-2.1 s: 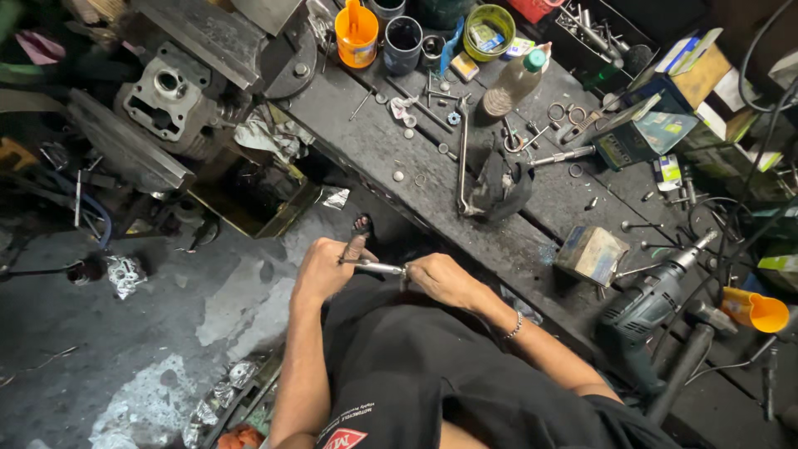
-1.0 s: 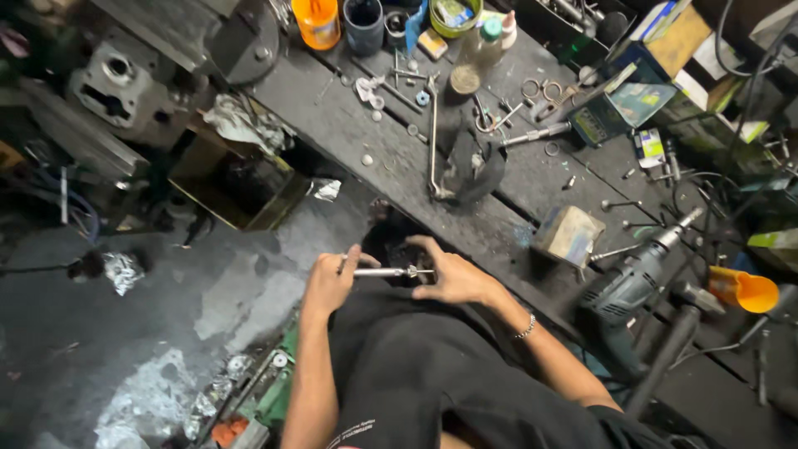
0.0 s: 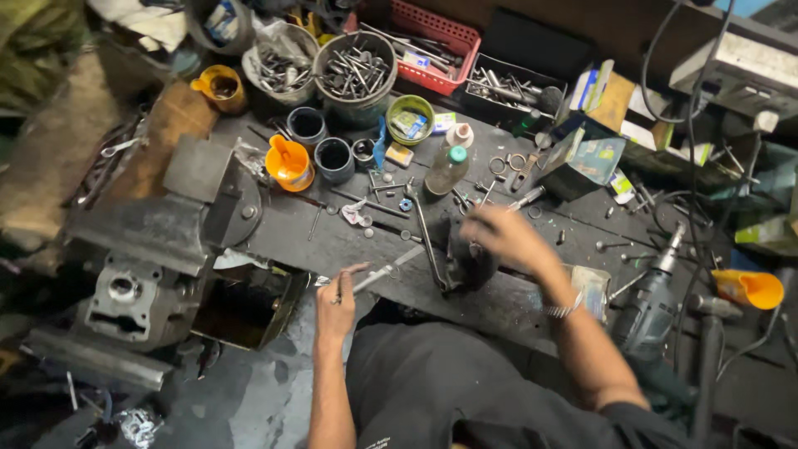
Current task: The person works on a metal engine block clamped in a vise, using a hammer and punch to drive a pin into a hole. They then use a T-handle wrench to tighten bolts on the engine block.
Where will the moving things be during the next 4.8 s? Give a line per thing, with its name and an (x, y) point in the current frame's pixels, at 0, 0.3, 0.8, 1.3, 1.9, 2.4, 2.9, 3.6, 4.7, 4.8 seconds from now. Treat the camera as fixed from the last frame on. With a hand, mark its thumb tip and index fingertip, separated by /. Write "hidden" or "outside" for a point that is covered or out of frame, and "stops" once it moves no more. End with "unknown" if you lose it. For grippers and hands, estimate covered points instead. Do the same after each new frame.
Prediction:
metal T-handle tool: (374, 277) (359, 266) (366, 268) (363, 268) (364, 271) (366, 270) (368, 272) (429, 300) (441, 376) (442, 381)
small round cutter head: hidden hidden hidden hidden hidden (467, 80) (547, 184) (498, 259) (464, 359) (463, 366)
left hand: (348, 272)/(363, 266) (336, 263)/(347, 259) (348, 265)/(355, 268) (345, 264)/(351, 266) (345, 264)/(352, 269) (347, 264)/(353, 269) (347, 264)/(356, 269) (423, 308)/(413, 295) (432, 375)/(427, 376) (430, 380)/(424, 380)
right hand: (464, 233)/(466, 226) (485, 89)/(495, 76) (474, 83)/(466, 74) (475, 83)/(471, 75) (482, 92)/(470, 84) (471, 84)/(473, 71) (574, 164)/(543, 170) (525, 251)/(477, 241) (473, 361)/(464, 352) (470, 367)/(465, 359)

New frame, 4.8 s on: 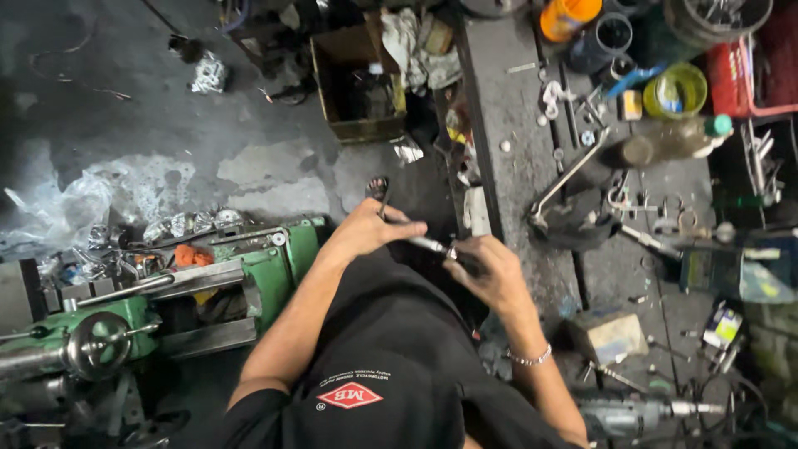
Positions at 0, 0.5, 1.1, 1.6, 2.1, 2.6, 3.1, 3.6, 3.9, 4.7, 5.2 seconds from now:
metal T-handle tool: (425, 243) (414, 223) (333, 137) (310, 119) (317, 115) (312, 103) (391, 2) outside outside (367, 0) (383, 15)
small round cutter head: (451, 253) (439, 239) (358, 145) (335, 125) (343, 119) (342, 104) outside outside outside outside outside
left hand: (421, 231)/(412, 230) (409, 210)/(402, 206) (327, 119)/(325, 126) (308, 98)/(303, 106) (306, 90)/(318, 102) (299, 86)/(314, 91) (387, 101)/(393, 47) (278, 30)/(275, 21) (264, 5)/outside outside outside
right hand: (453, 260)/(459, 251) (465, 220)/(452, 270) (388, 132)/(374, 170) (364, 110)/(342, 157) (371, 103)/(351, 149) (368, 75)/(345, 130) (376, 23)/outside outside outside (360, 17)/outside (383, 10)/(406, 36)

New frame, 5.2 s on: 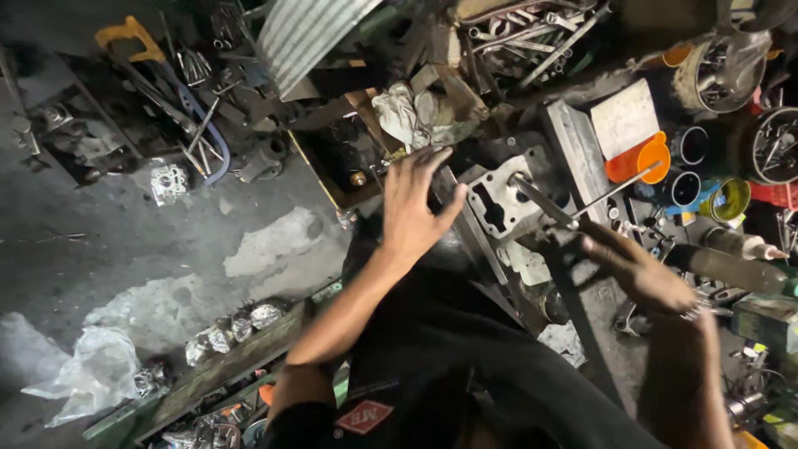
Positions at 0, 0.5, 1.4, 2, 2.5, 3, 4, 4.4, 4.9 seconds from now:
metal T-handle tool: (549, 207) (526, 193) (543, 243) (526, 231) (545, 248) (532, 232) (554, 257) (519, 234) (538, 251)
small round cutter head: (517, 182) (507, 179) (514, 216) (513, 219) (511, 215) (508, 209) (505, 218) stops
left hand: (468, 192)/(453, 159) (477, 255)/(462, 249) (635, 224)/(658, 178) (490, 304)/(477, 266) (647, 234)/(666, 183) (505, 280)/(491, 277) (610, 235)/(562, 215) (478, 293)/(464, 277) (624, 249)/(650, 200)
right hand: (585, 236)/(569, 216) (550, 223)/(542, 185) (583, 257)/(550, 251) (542, 268)/(550, 250) (557, 264)/(535, 253) (567, 268)/(553, 227) (612, 254)/(592, 246) (526, 271)/(525, 236) (533, 267)/(528, 253)

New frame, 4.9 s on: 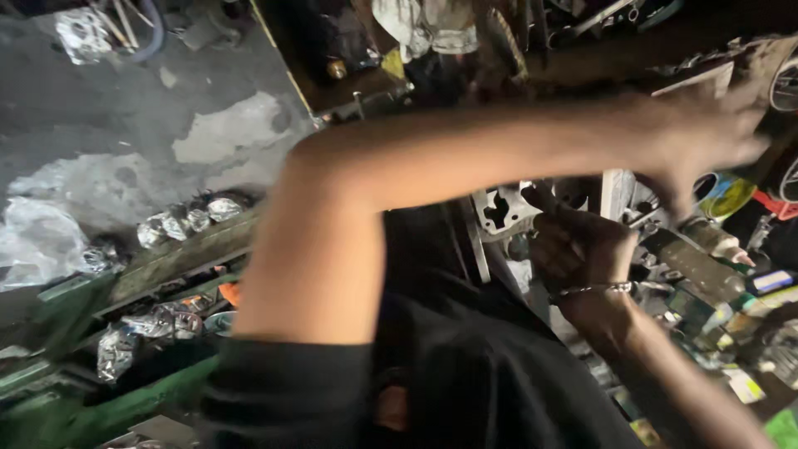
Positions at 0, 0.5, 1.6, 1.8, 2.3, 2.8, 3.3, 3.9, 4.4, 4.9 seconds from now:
metal T-handle tool: (549, 206) (542, 195) (570, 197) (694, 289) (625, 166) (624, 152) (622, 155) (626, 146) (626, 141) (549, 179)
small round cutter head: (515, 158) (514, 153) (531, 157) (573, 151) (649, 141) (652, 131) hidden hidden hidden (533, 149)
left hand: (652, 217)/(707, 160) (532, 220)/(492, 217) (647, 106)/(682, 77) (475, 40)/(483, 23) (407, 108)/(387, 24) (384, 119)/outside (377, 113)/(367, 5) (384, 106)/(385, 48) (401, 130)/(395, 56) (415, 198)/(412, 100)
right hand: (537, 225)/(535, 206) (588, 226)/(600, 178) (613, 231)/(581, 216) (644, 276)/(614, 267) (603, 177)/(647, 170) (604, 160)/(641, 151) (613, 154)/(636, 155) (597, 148)/(630, 150) (583, 149)/(627, 147) (557, 207)/(574, 184)

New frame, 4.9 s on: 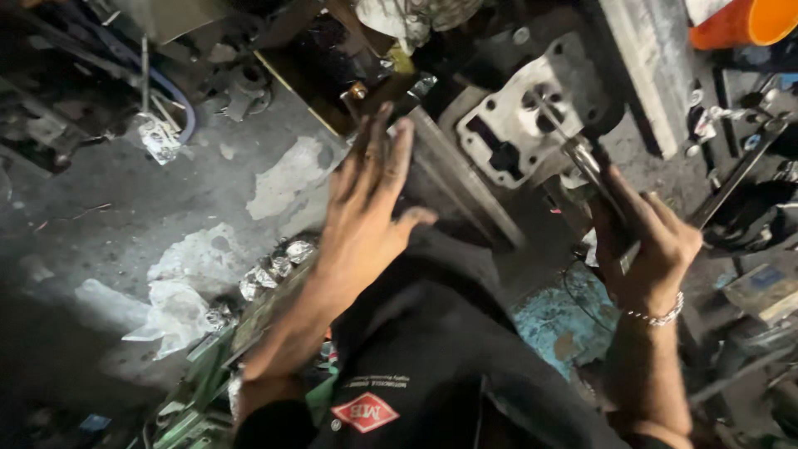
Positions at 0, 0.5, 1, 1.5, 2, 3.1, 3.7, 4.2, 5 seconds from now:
metal T-handle tool: (596, 177) (548, 172) (544, 166) (589, 217) (549, 142) (540, 154) (589, 172) (574, 212) (574, 192)
small round cutter head: (572, 146) (522, 147) (528, 149) (529, 138) (530, 127) (509, 114) hidden hidden hidden
left hand: (441, 219)/(413, 128) (482, 286)/(478, 232) (501, 243)/(478, 206) (704, 206)/outside (495, 206)/(482, 196) (521, 208)/(499, 204) (634, 156)/(655, 56) (604, 176)/(531, 177) (695, 209)/(773, 109)
right hand: (611, 208)/(627, 179) (576, 187)/(559, 140) (574, 203)/(596, 212) (592, 190)/(567, 186) (561, 197)/(574, 155) (575, 215)/(578, 130) (538, 197)/(531, 164) (625, 247)/(613, 203) (578, 185)/(559, 195)

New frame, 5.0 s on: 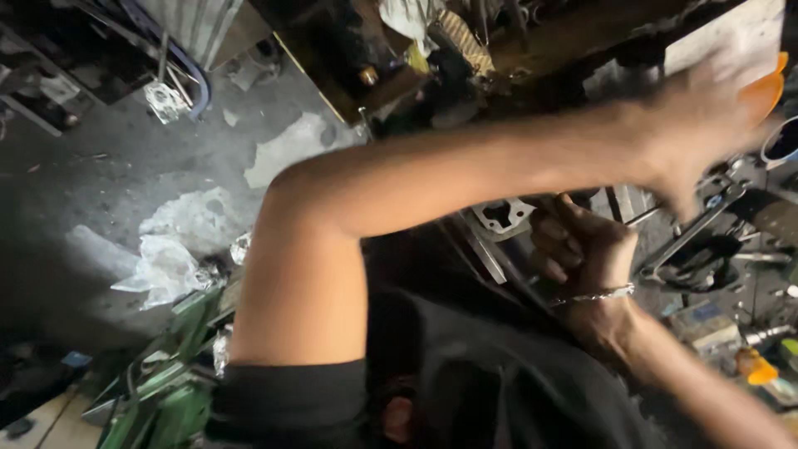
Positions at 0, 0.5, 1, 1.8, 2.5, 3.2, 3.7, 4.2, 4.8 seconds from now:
metal T-handle tool: (557, 208) (744, 252) (704, 163) (699, 162) (674, 166) (629, 241) (431, 294) (577, 298) (600, 265)
small round cutter head: hidden hidden hidden hidden hidden hidden (405, 266) (610, 255) hidden
dark cloth rag: (688, 236) (688, 236) (688, 236) (688, 236) (688, 236) (688, 236) (688, 236) (658, 259) (627, 249)
left hand: (672, 229)/(752, 136) (555, 54)/(552, 28) (506, 132)/(505, 66) (467, 145)/(473, 99) (475, 153)/(477, 93) (510, 334)/(513, 297) (445, 280)/(461, 253) (591, 297)/(596, 281) (600, 268)/(616, 255)
right hand: (561, 201)/(542, 211) (711, 296)/(679, 273) (656, 178)/(663, 155) (643, 162)/(662, 157) (635, 159)/(642, 161) (613, 225)/(633, 221) (499, 359)/(553, 388) (636, 264)/(685, 272) (597, 279)/(621, 244)

